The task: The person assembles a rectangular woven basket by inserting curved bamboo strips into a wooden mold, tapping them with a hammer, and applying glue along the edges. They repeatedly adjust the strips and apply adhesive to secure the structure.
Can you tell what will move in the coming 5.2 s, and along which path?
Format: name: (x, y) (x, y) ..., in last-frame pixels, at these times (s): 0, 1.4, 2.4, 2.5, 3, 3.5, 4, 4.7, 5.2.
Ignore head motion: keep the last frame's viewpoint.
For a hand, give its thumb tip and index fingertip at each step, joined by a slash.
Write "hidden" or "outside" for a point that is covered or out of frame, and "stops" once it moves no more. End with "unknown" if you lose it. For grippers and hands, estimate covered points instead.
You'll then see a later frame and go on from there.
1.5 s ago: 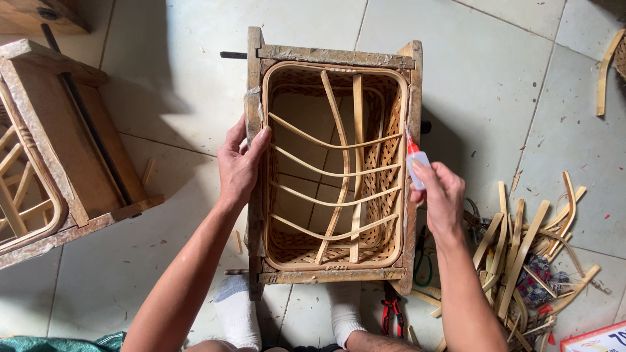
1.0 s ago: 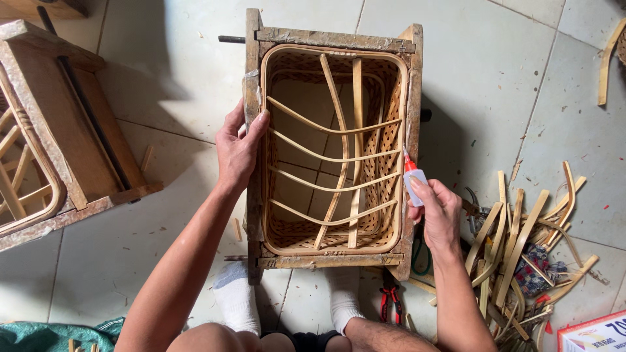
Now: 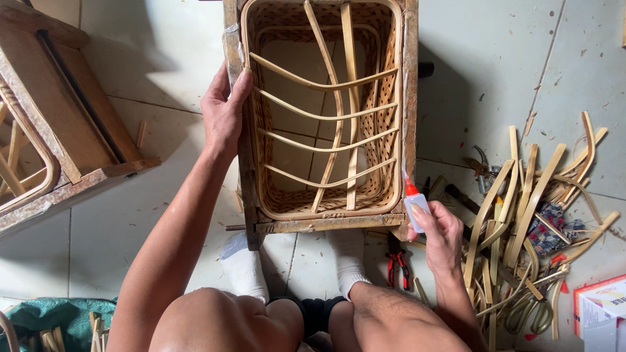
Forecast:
small glue bottle with red nozzle: (417, 208) (416, 225) (393, 223) (390, 226) (376, 226) (356, 227) (331, 227) (332, 222) (265, 166)
wooden mold with woven basket and thin bamboo braces: (326, 110) (330, 125) (332, 122) (334, 122) (338, 120) (336, 120) (334, 123) (335, 115) (335, 114)
left hand: (246, 74)/(236, 52) (267, 219)/(256, 184) (267, 220)/(254, 184) (268, 220)/(253, 182) (269, 221)/(253, 183) (268, 223)/(252, 183) (267, 224)/(251, 182) (264, 231)/(251, 183) (261, 216)/(254, 186)
right hand: (418, 211)/(413, 216) (419, 237)/(424, 211) (402, 239)/(399, 211) (399, 240)/(397, 213) (387, 242)/(381, 214) (366, 240)/(358, 213) (344, 244)/(334, 216) (343, 235)/(334, 209) (280, 155)/(258, 149)

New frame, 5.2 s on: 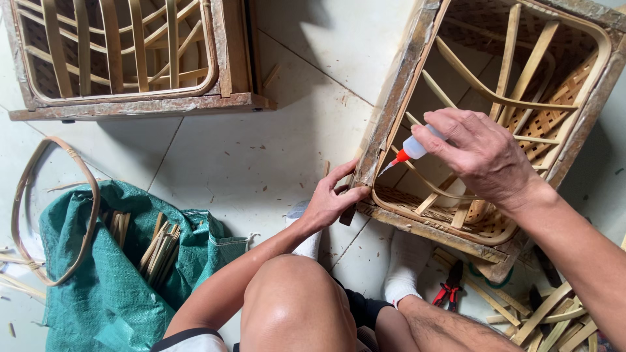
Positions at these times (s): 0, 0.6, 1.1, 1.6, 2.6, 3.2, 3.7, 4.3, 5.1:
small glue bottle with red nozzle: (416, 146) (415, 124) (430, 96) (429, 82) (443, 74) (449, 42) (462, 2) outside (533, 13)
wooden mold with woven basket and thin bamboo braces: (489, 125) (490, 119) (491, 116) (490, 116) (488, 116) (490, 115) (487, 119) (480, 121) (470, 124)
right hand: (435, 142)/(419, 127) (426, 114)/(419, 100) (444, 94)/(432, 75) (448, 69)/(432, 57) (454, 64)/(442, 47) (478, 28)/(459, 18) outside outside (532, 32)/(551, 2)

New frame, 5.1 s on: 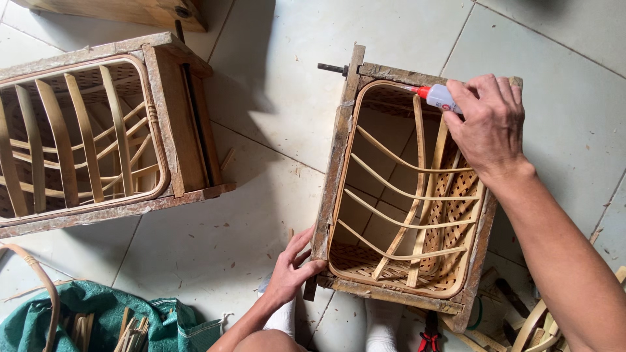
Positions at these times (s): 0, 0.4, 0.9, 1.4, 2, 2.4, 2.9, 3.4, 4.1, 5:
small glue bottle with red nozzle: (440, 97) (461, 103) (495, 112) (534, 136) (496, 187) (490, 223) (484, 265) (473, 277) (467, 325) (442, 311)
right hand: (444, 110)/(451, 90) (465, 113)/(473, 97) (501, 123)/(509, 108) (516, 152)/(535, 138) (504, 186)/(485, 192) (498, 224)/(480, 226) (490, 267)/(474, 263) (479, 281)/(464, 282) (460, 336)/(482, 314) (447, 326)/(452, 301)

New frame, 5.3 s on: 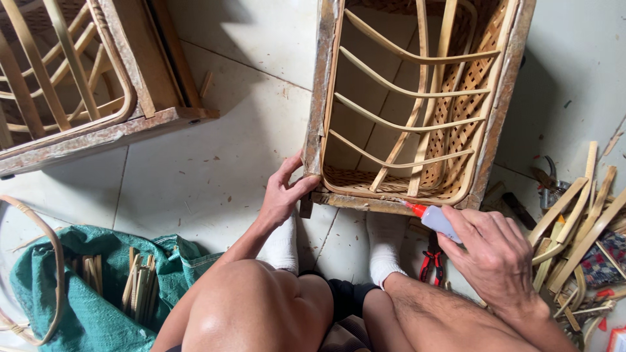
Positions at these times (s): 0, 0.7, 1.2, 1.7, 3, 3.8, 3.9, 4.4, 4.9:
small glue bottle with red nozzle: (437, 221) (406, 219) (417, 211) (515, 205) (486, 228) outside outside outside outside
wooden mold with woven basket and thin bamboo braces: (416, 100) (421, 99) (416, 102) (393, 100) (402, 89) (395, 100) (396, 99) (394, 102) (396, 106)
left hand: (315, 181)/(309, 147) (315, 182)/(308, 149) (312, 181)/(307, 149) (302, 180)/(300, 155) (304, 182)/(303, 154) (297, 181)/(298, 160) stops
right hand: (443, 236)/(448, 207) (417, 232)/(416, 201) (427, 226)/(430, 200) (516, 216)/(522, 193) (477, 230)/(468, 227) outside outside outside outside

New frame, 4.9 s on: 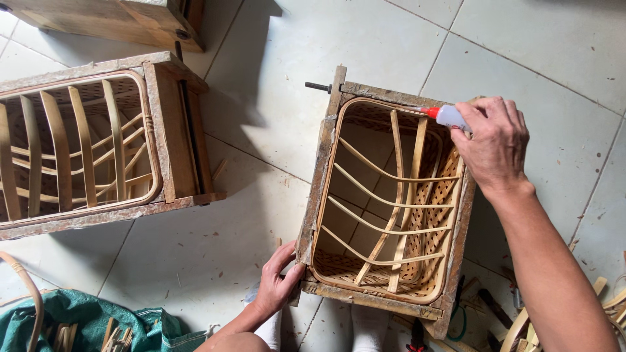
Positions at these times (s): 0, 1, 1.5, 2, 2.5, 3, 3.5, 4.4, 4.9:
small glue bottle with red nozzle: (449, 116) (413, 114) (541, 192) (521, 221) (520, 200) stops
wooden mold with woven basket and thin bamboo braces: (391, 200) (386, 204) (393, 201) (380, 211) (388, 209) (523, 129) (374, 181) (393, 172) (393, 172)
left hand: (301, 265)/(301, 242) (299, 266)/(301, 242) (284, 173)/(294, 173) (313, 97)/(327, 114) (316, 92)/(337, 111) (243, 74)/(315, 2) (308, 265)/(305, 251) (258, 263)/(245, 246) (362, 269)/(371, 222)
right hand: (455, 126)/(460, 112) (423, 120)/(424, 106) (531, 189)/(546, 188) (505, 223)/(531, 226) (509, 146)/(480, 148) outside (399, 272)/(398, 260) (474, 321)/(490, 316) (441, 283)/(451, 273)

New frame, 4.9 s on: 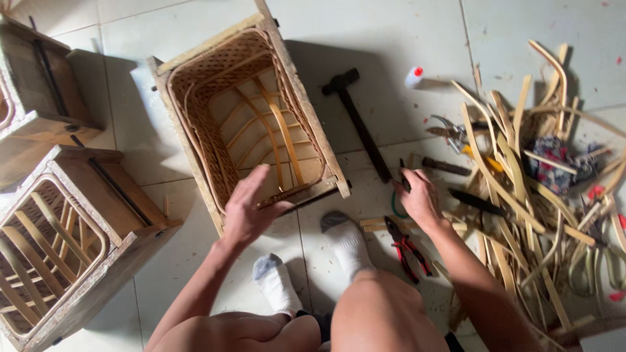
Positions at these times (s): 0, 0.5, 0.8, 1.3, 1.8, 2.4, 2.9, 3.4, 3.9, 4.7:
wooden mold with woven basket and thin bamboo braces: (249, 117) (228, 113) (252, 118) (253, 129) (242, 124) (240, 126) (239, 127) (244, 124) (234, 130) (237, 127)
knife with long wooden handle: (484, 205) (457, 184) (479, 194) (502, 175) (292, 206) (300, 207) (315, 217) (287, 202) (294, 221) (104, 278)
left hand: (291, 208)/(268, 167) (298, 201)/(281, 176) (311, 204)/(297, 185) (315, 211)/(298, 173) (315, 204)/(309, 173) (306, 197)/(307, 168) (307, 198)/(307, 174) (313, 195)/(313, 172) (311, 198)/(304, 169) (230, 215)/(223, 197)
right hand: (397, 183)/(402, 170) (467, 197)/(467, 180) (488, 206)/(493, 185) (529, 166)/(534, 161) (364, 195)/(343, 177) (364, 202)/(344, 182) (362, 187)/(374, 194) (340, 170)/(356, 181) (342, 182)/(359, 189) (244, 245)/(244, 223)

